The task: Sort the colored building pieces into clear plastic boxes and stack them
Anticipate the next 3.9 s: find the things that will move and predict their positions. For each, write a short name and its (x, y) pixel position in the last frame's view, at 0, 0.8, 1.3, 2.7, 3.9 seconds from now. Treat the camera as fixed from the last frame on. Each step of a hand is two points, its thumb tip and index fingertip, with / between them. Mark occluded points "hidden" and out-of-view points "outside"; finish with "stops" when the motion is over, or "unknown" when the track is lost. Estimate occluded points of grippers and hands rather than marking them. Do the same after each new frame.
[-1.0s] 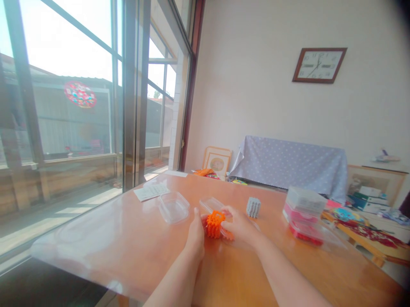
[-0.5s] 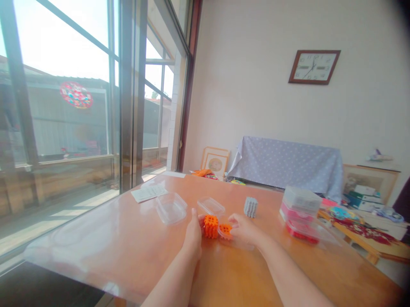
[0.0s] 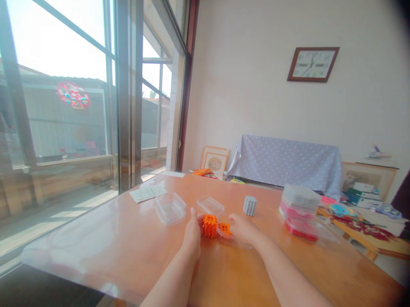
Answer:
orange waffle building piece: (209, 220) (209, 220) (209, 220) (221, 215) (235, 229)
left hand: (195, 210)/(207, 216) (195, 211)/(204, 215) (215, 214)/(209, 208) (223, 223)/(227, 215) (242, 222)/(233, 231)
right hand: (233, 228)/(228, 221) (259, 216)/(256, 221) (261, 217)/(256, 223) (252, 222)/(249, 224) (253, 222)/(249, 224)

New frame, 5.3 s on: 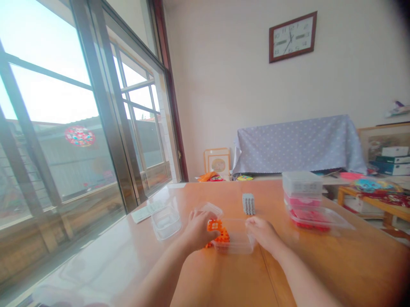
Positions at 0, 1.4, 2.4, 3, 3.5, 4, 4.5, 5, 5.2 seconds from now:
orange waffle building piece: (215, 225) (223, 232) stops
orange waffle building piece: hidden hidden (203, 230) (201, 229) (199, 227) (230, 227) (245, 237) stops
left hand: (216, 234)/(216, 221) (216, 233)/(222, 233) (199, 238)/(202, 223) (197, 238)/(200, 224) (196, 235)/(199, 222) (227, 234)/(230, 224) (243, 243)/(241, 235) (240, 236)/(242, 241) (239, 235)/(242, 239)
right hand: (248, 224)/(246, 226) (247, 223)/(246, 225) (246, 222)/(246, 227) (247, 223)/(246, 228) (247, 223)/(246, 228) (248, 215)/(249, 228) stops

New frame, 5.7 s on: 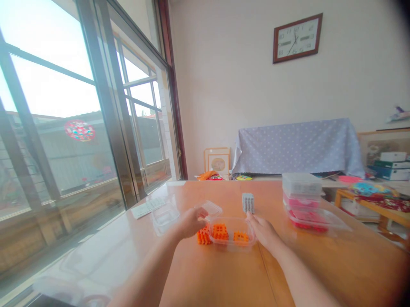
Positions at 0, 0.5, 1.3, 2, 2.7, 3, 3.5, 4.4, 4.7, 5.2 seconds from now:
orange waffle building piece: (204, 232) (203, 227) (238, 229) (243, 236) stops
left hand: (203, 224)/(208, 217) (200, 234)/(204, 222) (236, 237)/(236, 227) (232, 231)/(237, 230) unknown
right hand: (248, 214)/(248, 225) (248, 214)/(248, 227) (248, 213)/(248, 226) (249, 213)/(248, 224) (249, 212)/(248, 224) (249, 213)/(248, 227) (248, 212)/(249, 228) (245, 220)/(244, 223) (246, 222)/(244, 222) (251, 213)/(252, 211)

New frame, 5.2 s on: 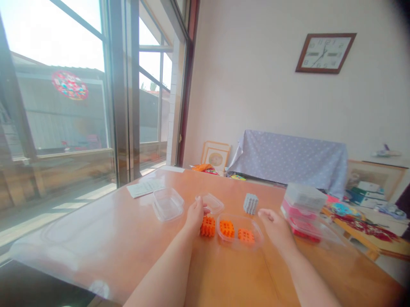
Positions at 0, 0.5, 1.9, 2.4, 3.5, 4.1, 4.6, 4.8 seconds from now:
orange waffle building piece: (208, 222) (207, 222) (245, 230) (244, 231) (244, 230) (242, 229) (242, 234) (242, 234)
right hand: (260, 214)/(259, 212) (216, 226)/(209, 214) (253, 235)/(246, 228) (248, 229)/(247, 225) (251, 228)/(252, 228) (251, 235)/(254, 236) (247, 226)/(247, 225) (235, 216)/(234, 213)

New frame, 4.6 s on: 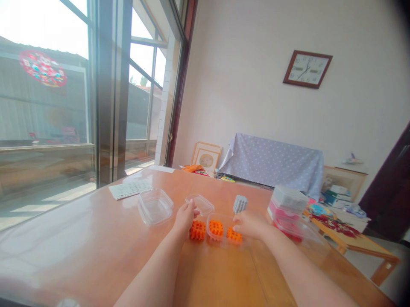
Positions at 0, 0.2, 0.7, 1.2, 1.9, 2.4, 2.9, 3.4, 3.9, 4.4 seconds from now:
orange waffle building piece: (198, 227) (198, 227) (197, 226) (199, 219) (234, 230) (233, 234) stops
orange waffle building piece: hidden hidden hidden hidden (197, 228) (197, 228) (197, 228) (196, 228) (196, 227) (216, 212)
right hand: (238, 228)/(237, 227) (227, 219)/(225, 216) (202, 231)/(199, 224) (203, 226)/(198, 217) (242, 233)/(238, 229) (234, 226)/(239, 238) (229, 221)/(229, 225) (204, 231)/(197, 222) (202, 233)/(198, 227) (221, 220)/(216, 213)

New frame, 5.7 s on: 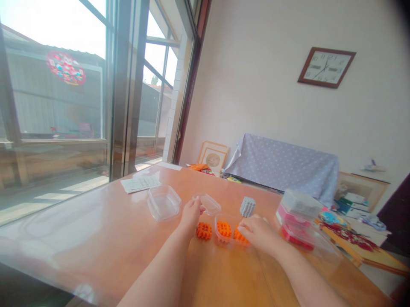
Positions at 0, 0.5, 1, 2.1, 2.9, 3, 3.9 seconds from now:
orange waffle building piece: (204, 229) (204, 229) (204, 225) (224, 226) hidden hidden hidden
orange waffle building piece: hidden hidden hidden (203, 231) (203, 223) (211, 217) (224, 227)
right hand: (242, 227)/(244, 236) (207, 232)/(207, 229) (208, 229)/(203, 223) (228, 225)/(221, 222) (207, 230)/(204, 223) (213, 225)/(208, 215) (235, 224)/(230, 219)

